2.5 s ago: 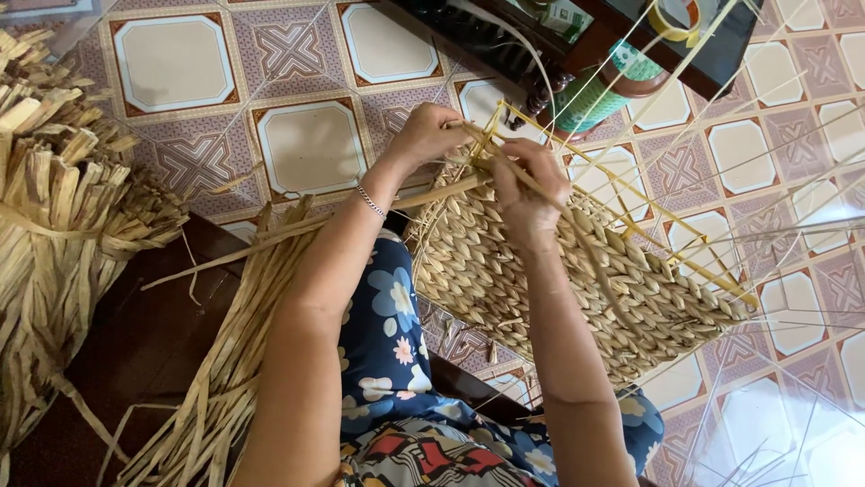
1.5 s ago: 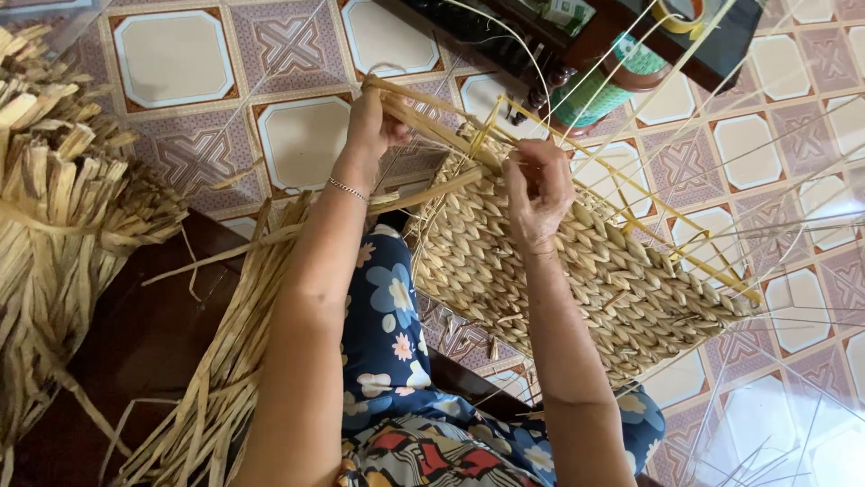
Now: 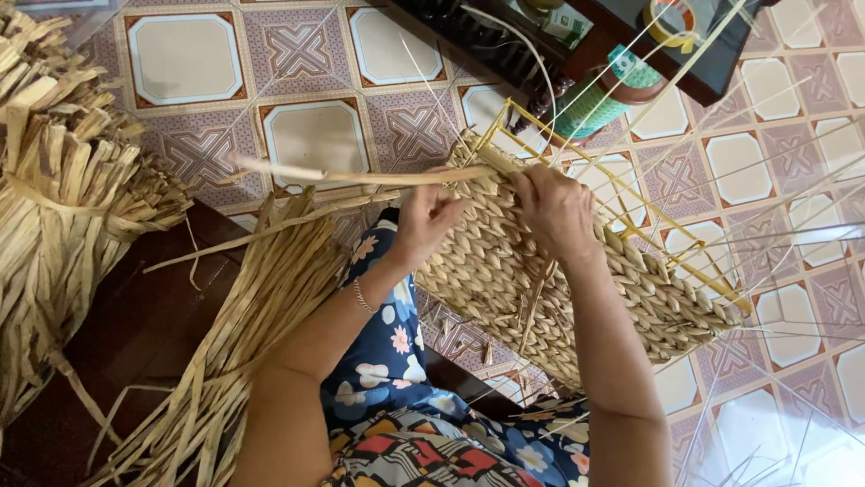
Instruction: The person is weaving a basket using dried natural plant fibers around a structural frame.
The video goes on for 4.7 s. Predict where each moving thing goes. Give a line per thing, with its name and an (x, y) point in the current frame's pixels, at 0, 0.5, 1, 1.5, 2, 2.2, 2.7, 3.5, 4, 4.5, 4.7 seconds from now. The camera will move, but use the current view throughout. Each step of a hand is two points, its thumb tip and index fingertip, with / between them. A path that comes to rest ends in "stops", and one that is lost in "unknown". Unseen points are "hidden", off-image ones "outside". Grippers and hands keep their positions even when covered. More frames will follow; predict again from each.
dried fiber weaving strand: (372, 177) (426, 116) (511, 83) (492, 100) (544, 141) (563, 118) (575, 123) (599, 132) (620, 203) (602, 207) (604, 213)
split dried fiber weaving strand: (541, 277) (549, 273) (524, 276) (459, 222) (458, 223) (460, 227) (451, 238) (457, 228) (426, 189) (397, 154) (375, 154)
left hand: (466, 203)/(453, 168) (474, 147)/(475, 137) (474, 144)/(469, 134) (490, 155)/(495, 155) (483, 133)/(492, 138) (472, 128)/(490, 136) (476, 150)/(478, 138) (464, 166)/(474, 143) (488, 182)/(486, 131) (468, 120)/(474, 132) (456, 123)/(466, 135)
right hand: (519, 177)/(531, 189) (525, 176)/(532, 186) (508, 199)/(506, 206) (507, 160)/(502, 159) (514, 149)/(503, 137) (502, 145)/(500, 151) (473, 168)/(463, 147) (520, 148)/(517, 139) (530, 181)/(544, 173) (525, 170)/(538, 174) (521, 171)/(535, 179)

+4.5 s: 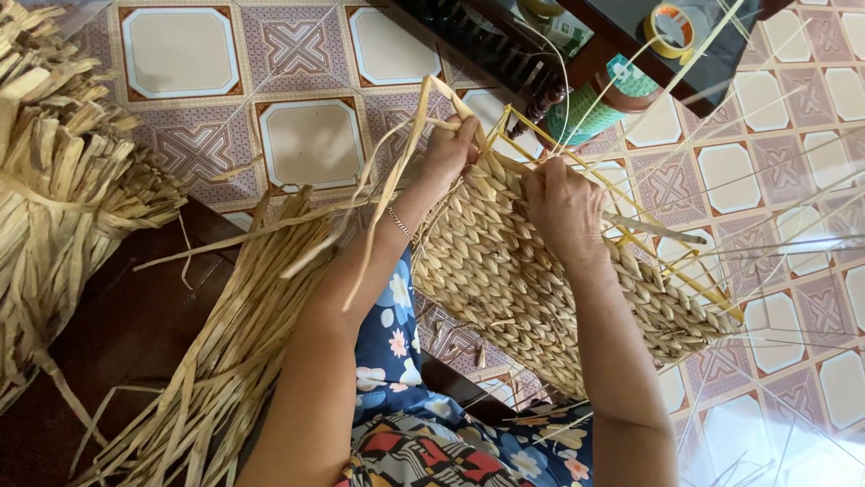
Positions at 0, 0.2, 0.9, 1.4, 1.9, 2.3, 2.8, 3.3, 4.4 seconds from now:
woven basket with yellow wire frame: (558, 268) (559, 268) (573, 271) stops
dried fiber weaving strand: (608, 216) (610, 223) (502, 212) (487, 263) (471, 262) (487, 262) (474, 260) (488, 264) (582, 193)
split dried fiber weaving strand: (403, 156) (382, 156) (530, 245) (574, 182) (570, 174) (570, 185) (616, 270) (589, 281) (522, 257)
left hand: (475, 124)/(480, 136) (463, 127)/(473, 139) (513, 166)/(521, 165) (515, 163)/(517, 159) (527, 185)/(528, 158) (515, 166)/(511, 164) (509, 172)/(503, 170) (534, 145)/(541, 146) (532, 157)/(528, 160)
right hand: (531, 177)/(544, 180) (527, 178)/(541, 186) (521, 212)/(531, 200) (577, 186)/(588, 174) (588, 176)/(597, 176) (559, 202)/(578, 200) (544, 185)/(581, 195) (525, 214)/(544, 220) (584, 209)/(598, 219)

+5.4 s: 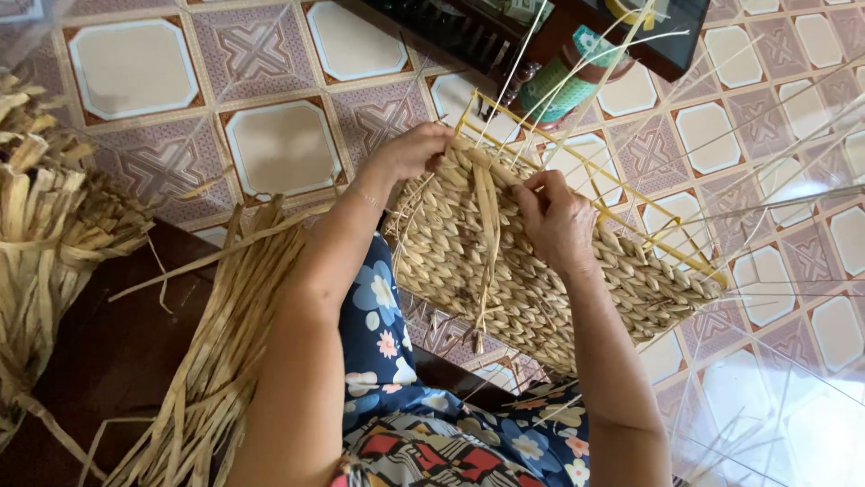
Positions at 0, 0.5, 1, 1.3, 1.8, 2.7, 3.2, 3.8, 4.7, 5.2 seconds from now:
dried fiber weaving strand: (520, 185) (513, 191) (516, 188) (519, 192) (536, 192) (536, 230) (536, 247) (528, 223) (561, 206) (580, 195)
split dried fiber weaving strand: (488, 237) (488, 237) (488, 237) (488, 237) (490, 245) (550, 180) (550, 184) (619, 241) (582, 257) (563, 265)
left hand: (455, 141)/(460, 140) (487, 157)/(494, 159) (387, 125)/(393, 130) (404, 133)/(384, 131) (501, 142)/(502, 143) (499, 196)/(509, 186) (512, 203)/(496, 188) (499, 165)/(497, 178) (511, 176)/(547, 175) (541, 184)/(535, 175)
right hand: (520, 191)/(533, 189) (518, 198)/(531, 196) (523, 193)/(535, 193) (524, 194)/(533, 194) (532, 197)/(543, 197) (559, 170)/(558, 170) (548, 177)/(564, 191) (533, 185)/(557, 194) (575, 190)/(582, 190) (574, 197)/(578, 208)

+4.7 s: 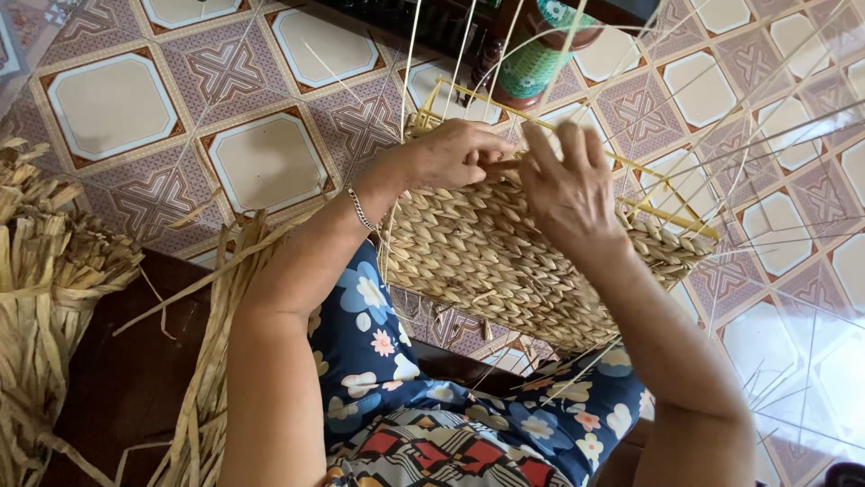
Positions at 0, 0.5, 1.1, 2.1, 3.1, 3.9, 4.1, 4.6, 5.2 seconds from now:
dried fiber weaving strand: (530, 180) (546, 166) (535, 186) (529, 226) (528, 217) (555, 190) (563, 182) (563, 181) (572, 251)
split dried fiber weaving strand: (556, 227) (539, 238) (536, 254) (657, 184) (557, 203) (539, 225) (535, 244) (553, 240) hidden
left hand: (476, 159)/(510, 151) (506, 162)/(499, 154) (508, 141)/(512, 120) (513, 199)/(503, 179) (523, 137)/(527, 133) (512, 194)/(512, 184) (526, 208)/(511, 191) (523, 174)/(521, 169) (536, 108)/(536, 107)
right hand: (535, 161)/(543, 160) (540, 169)/(548, 178) (526, 182)/(544, 190) (570, 155)/(577, 163) (545, 196)/(547, 206) (552, 174)/(566, 168) (566, 172)/(579, 189) (544, 176)/(574, 181) (531, 199)/(550, 193)

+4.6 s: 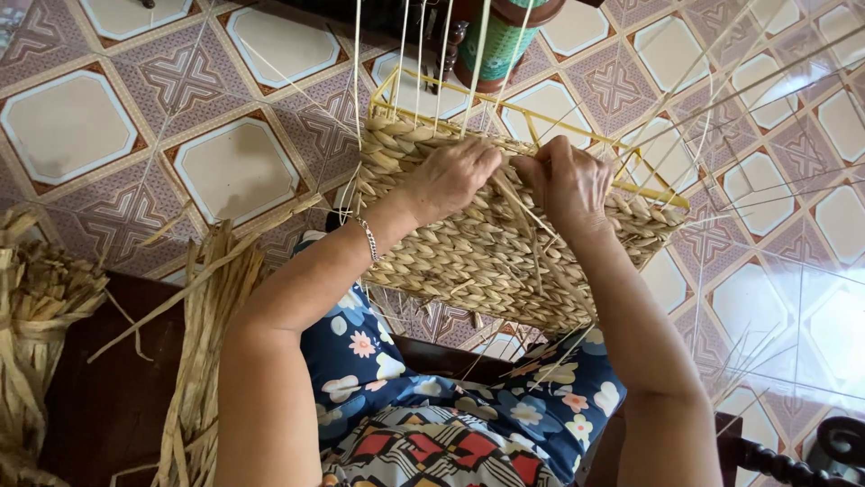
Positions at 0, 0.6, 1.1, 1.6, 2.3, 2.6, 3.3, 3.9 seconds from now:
woven basket with yellow wire frame: (504, 211) (488, 214) (479, 203) (478, 202) (478, 214) (496, 210) stops
dried fiber weaving strand: (534, 162) (550, 232) (502, 159) (501, 163) hidden hidden hidden hidden
split dried fiber weaving strand: (530, 223) hidden hidden hidden (509, 199) (519, 202) (495, 218) hidden
long dried fiber strand: (201, 277) (201, 277) (201, 277) (189, 242) (646, 155) (628, 177) (592, 220) (587, 214)
left hand: (494, 160)/(491, 155) (501, 91)/(502, 90) (277, 167)/(278, 165) (252, 197)/(246, 193) (469, 173)/(471, 156) (490, 148)/(486, 138) (476, 160)/(475, 168) (498, 144)/(501, 153)
right hand: (514, 159)/(545, 161) (504, 184)/(522, 176) (512, 172)/(531, 166) (515, 181)/(524, 166) (692, 149)/(658, 131) (773, 156)/(770, 139) (490, 161)/(515, 168) (526, 189)/(531, 184)

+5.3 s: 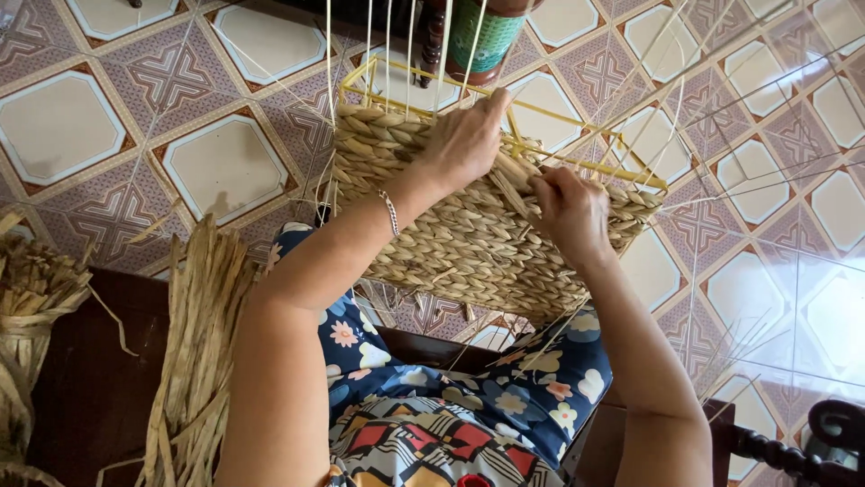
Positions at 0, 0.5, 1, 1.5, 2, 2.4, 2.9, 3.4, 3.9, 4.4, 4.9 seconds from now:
long dried fiber strand: (527, 196) (545, 196) (646, 202) (495, 177) (513, 124) (491, 200) (507, 192) (498, 182) (502, 184) (510, 181) (506, 166)
left hand: (490, 124)/(503, 100) (483, 146)/(503, 152) (487, 168)/(502, 158) (474, 177)/(488, 165) (501, 143)/(504, 113) (494, 153)/(484, 154) (493, 159)/(482, 160) (494, 154)/(485, 158) (488, 160)/(485, 158) (492, 147)/(494, 150) (485, 182)/(509, 146)
right hand: (533, 187)/(541, 183) (559, 217)/(566, 205) (625, 199)/(636, 197) (496, 187)/(497, 168) (490, 185)/(500, 161) (489, 185)/(500, 166) (650, 138)/(641, 137) (700, 174)/(694, 174) (513, 145)/(511, 145) (511, 155)/(500, 158) (507, 150)/(516, 161)

